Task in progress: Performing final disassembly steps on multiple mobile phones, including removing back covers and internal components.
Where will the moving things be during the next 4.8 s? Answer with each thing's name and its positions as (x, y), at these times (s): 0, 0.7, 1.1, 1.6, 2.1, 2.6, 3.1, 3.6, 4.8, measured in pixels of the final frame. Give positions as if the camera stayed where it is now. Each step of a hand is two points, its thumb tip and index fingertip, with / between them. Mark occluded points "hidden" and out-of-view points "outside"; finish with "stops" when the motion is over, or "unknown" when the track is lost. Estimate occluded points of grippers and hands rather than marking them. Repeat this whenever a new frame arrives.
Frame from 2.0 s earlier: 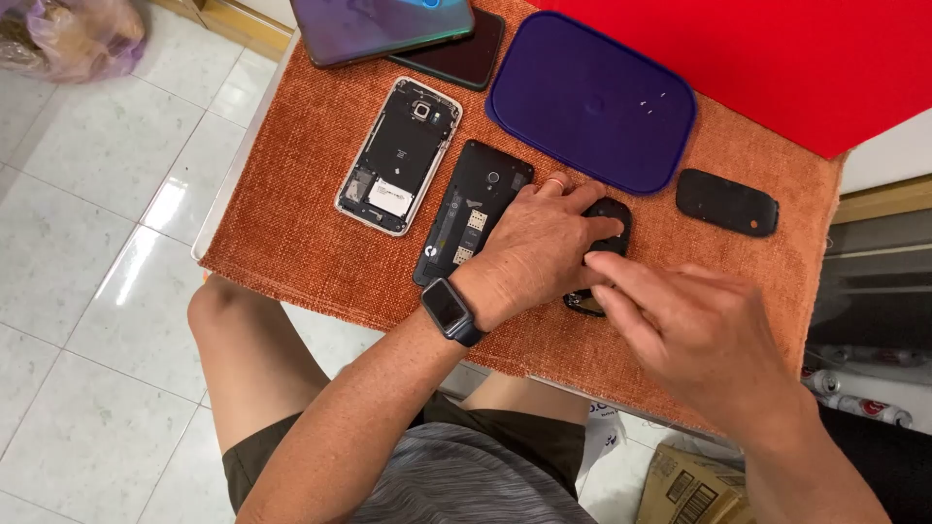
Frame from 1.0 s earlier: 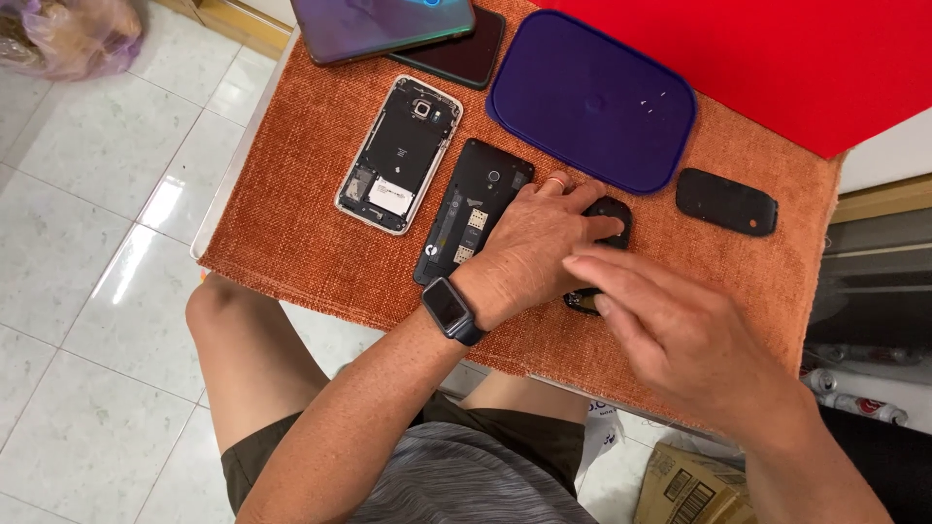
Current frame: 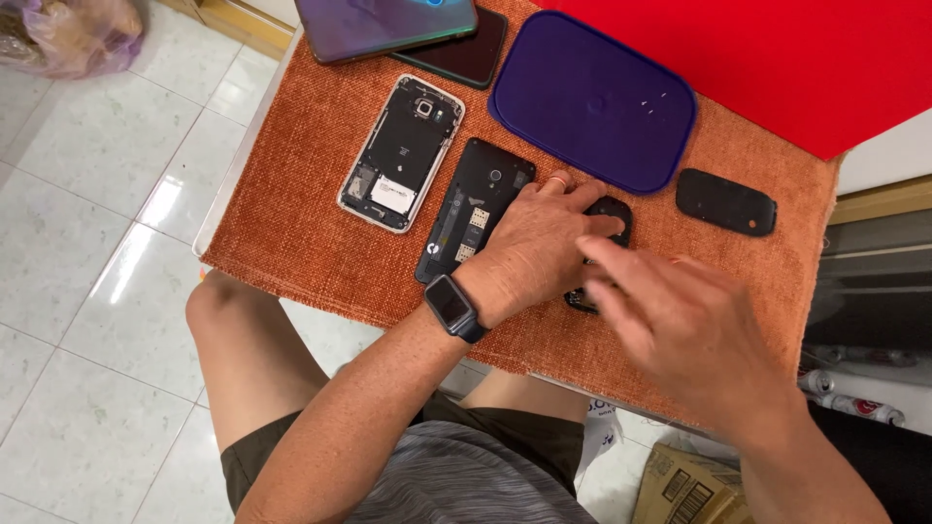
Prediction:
gold precision screwdriver: hidden hidden hidden hidden (598, 300) hidden hidden hidden (621, 302)
left hand: (608, 262)/(614, 241) (607, 281)/(621, 227) (614, 271)/(618, 228) (609, 271)/(619, 232) (607, 275)/(621, 228) (611, 266)/(620, 231) (613, 274)/(618, 233) (606, 273)/(619, 233) (609, 281)/(618, 230)
right hand: (590, 285)/(586, 243) (608, 297)/(579, 267) (599, 282)/(603, 254) (593, 305)/(581, 259) (618, 306)/(578, 264) (613, 297)/(589, 262) (602, 300)/(587, 251) (610, 308)/(580, 261) (613, 311)/(584, 252)

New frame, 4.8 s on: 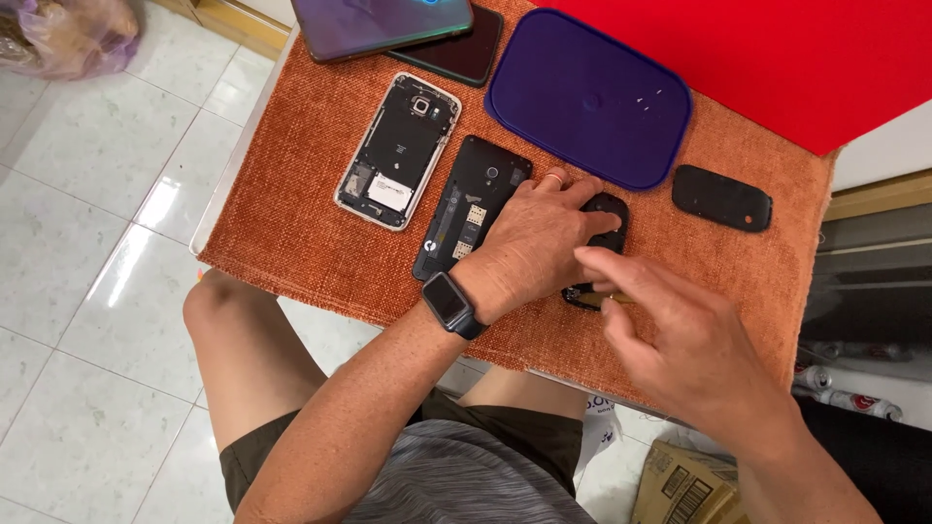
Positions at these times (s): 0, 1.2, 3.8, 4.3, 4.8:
small black feature phone: (597, 250) (596, 252) (584, 257) (741, 177) (762, 164)
gold precision screwdriver: (617, 297) (610, 295) hidden (719, 366) (757, 392)
left hand: (606, 277)/(614, 227) (610, 271)/(614, 228) (549, 268)/(613, 268) (709, 189)/(759, 152) (803, 52)/outside
right hand: (609, 306)/(580, 248) (608, 304)/(587, 242) (917, 501)/(844, 451) (741, 369)/(755, 337) (785, 385)/(814, 350)

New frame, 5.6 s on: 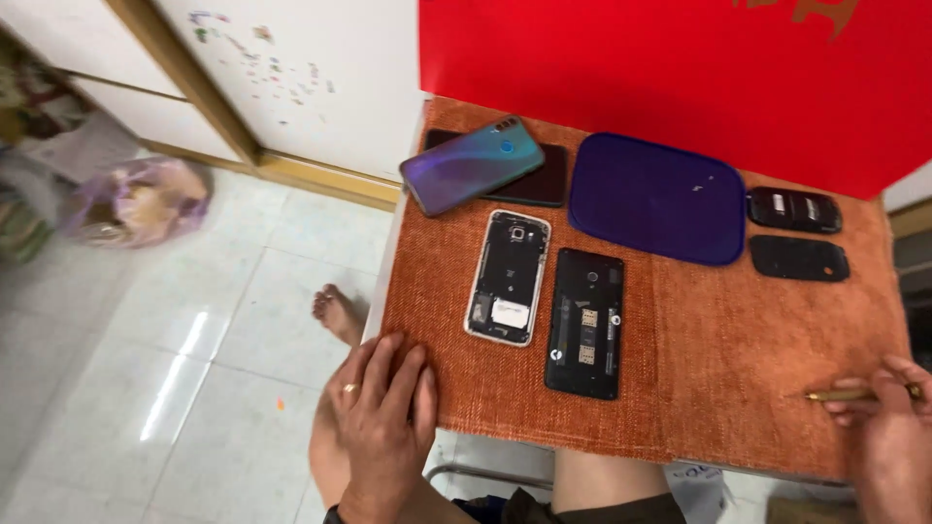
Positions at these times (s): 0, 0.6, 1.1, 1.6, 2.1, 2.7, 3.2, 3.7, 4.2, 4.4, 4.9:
black smartphone without back cover: (585, 322) (585, 322) (627, 346) (663, 356) (726, 390) (752, 399) (732, 398) stops
gold precision screwdriver: (859, 393) (845, 427) (876, 462) (882, 450) (864, 454) (788, 322) (738, 310) (740, 311) (741, 310) (729, 307) (733, 308)
left hand: (428, 371)/(423, 351) (620, 411)/(596, 367) (634, 387)/(616, 315) (631, 405)/(648, 349) (744, 456)/(712, 399) (762, 477)/(731, 415) (748, 486)/(723, 403) stops
right hand: (880, 375)/(887, 363) (875, 409)/(887, 396) (914, 448)/(921, 432) (913, 433)/(920, 411) (904, 434)/(906, 411) (782, 311)/(807, 267) (724, 280)/(746, 278) (721, 283)/(747, 281) (713, 296)/(720, 287) (732, 311)/(716, 288) (719, 304)/(717, 269)

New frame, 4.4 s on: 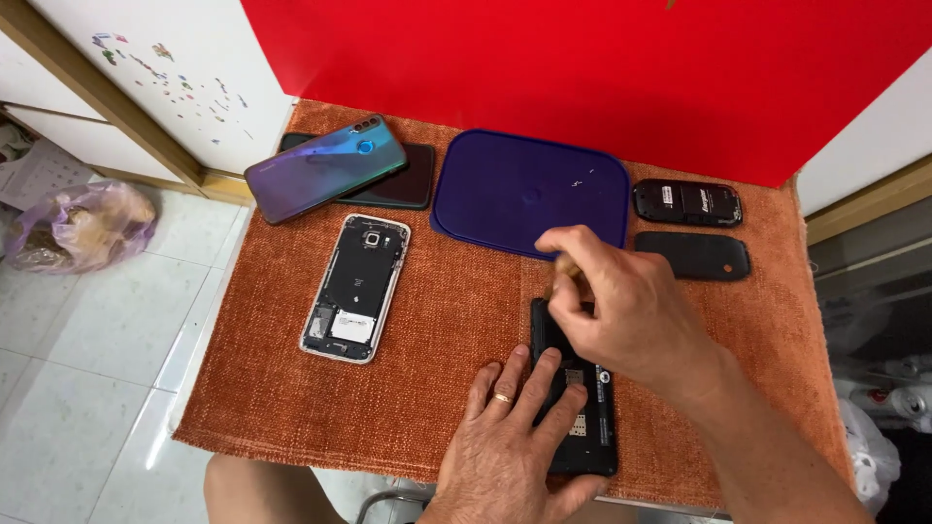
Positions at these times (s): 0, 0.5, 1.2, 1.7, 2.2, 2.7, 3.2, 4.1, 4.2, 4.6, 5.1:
right hand: (571, 279)/(543, 252) (553, 271)/(538, 229) (558, 279)/(515, 228) (553, 273)/(521, 225) (545, 267)/(526, 228) (559, 270)/(576, 290) (536, 263)/(552, 278) (550, 276)/(508, 249) (541, 260)/(538, 250) (543, 256)/(530, 255) (552, 274)/(504, 269)

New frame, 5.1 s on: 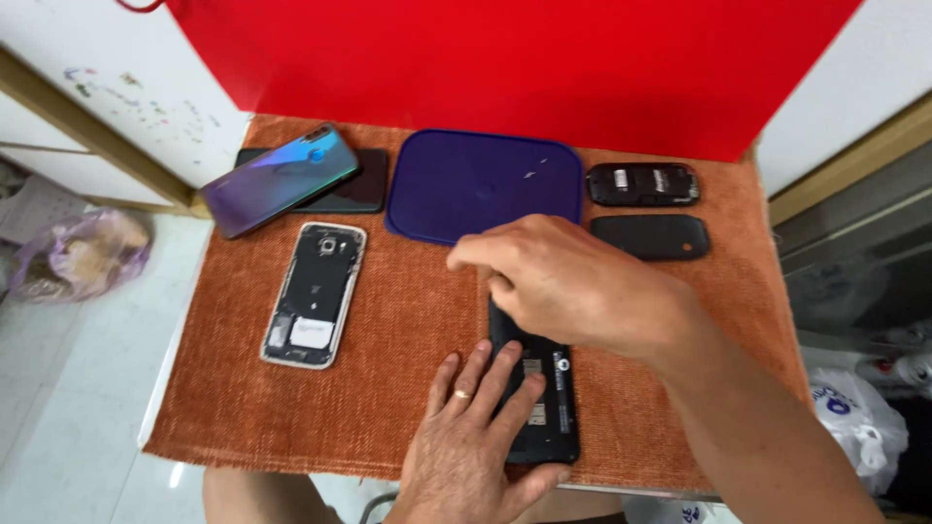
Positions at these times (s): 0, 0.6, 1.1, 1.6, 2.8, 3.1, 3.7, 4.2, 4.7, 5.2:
right hand: (496, 268)/(452, 266) (491, 266)/(457, 263) (489, 266)/(474, 254) (493, 269)/(470, 267) (490, 266)/(455, 263) (487, 264)/(467, 261) (488, 269)/(466, 261) (498, 275)/(445, 263) (490, 265)/(484, 266) (509, 269)/(468, 278)

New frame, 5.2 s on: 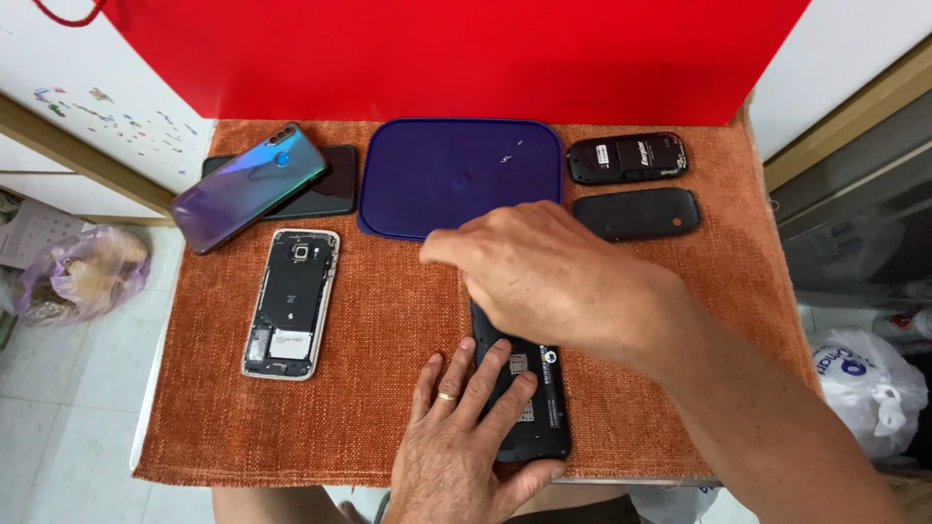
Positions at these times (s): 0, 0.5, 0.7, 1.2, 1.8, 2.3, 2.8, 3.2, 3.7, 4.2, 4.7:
right hand: (483, 262)/(443, 275) (464, 268)/(435, 273) (465, 269)/(432, 271) (456, 267)/(447, 266) (461, 259)/(458, 263) (453, 266)/(425, 240) (459, 259)/(436, 248) (445, 256)/(452, 257) (470, 266)/(410, 245) (460, 269)/(431, 258) (468, 267)/(421, 258)

